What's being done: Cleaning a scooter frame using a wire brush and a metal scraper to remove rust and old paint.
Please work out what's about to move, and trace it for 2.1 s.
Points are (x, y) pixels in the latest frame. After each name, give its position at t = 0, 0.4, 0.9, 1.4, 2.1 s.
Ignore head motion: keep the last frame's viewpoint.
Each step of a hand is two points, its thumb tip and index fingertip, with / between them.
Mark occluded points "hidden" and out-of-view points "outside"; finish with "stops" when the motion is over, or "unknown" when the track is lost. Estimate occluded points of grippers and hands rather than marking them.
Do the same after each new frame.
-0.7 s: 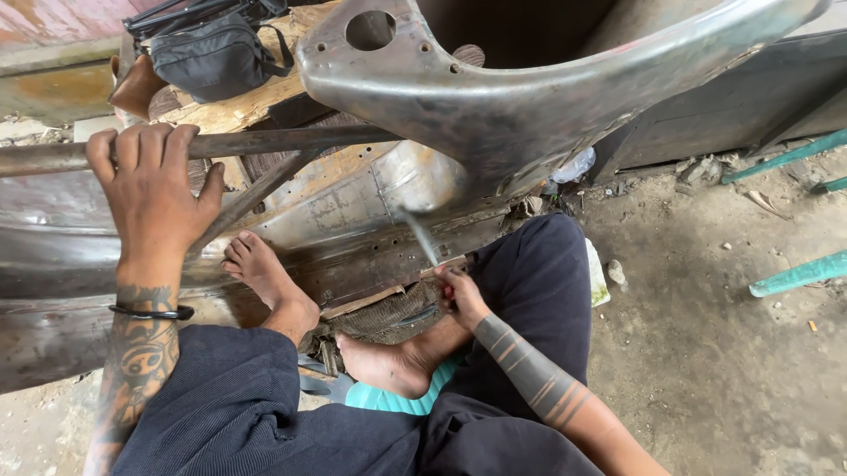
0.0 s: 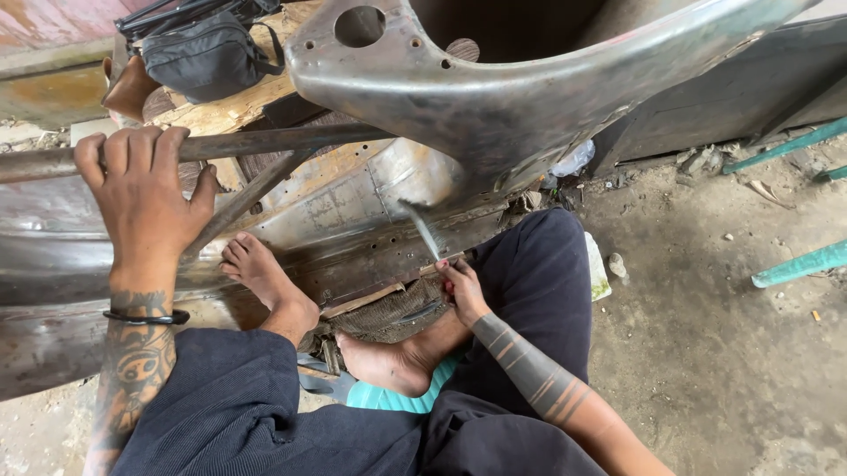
right hand: (439, 261)/(446, 268) (444, 257)/(446, 265) (441, 262)/(441, 271) (439, 268)/(444, 275) (423, 271)/(431, 271)

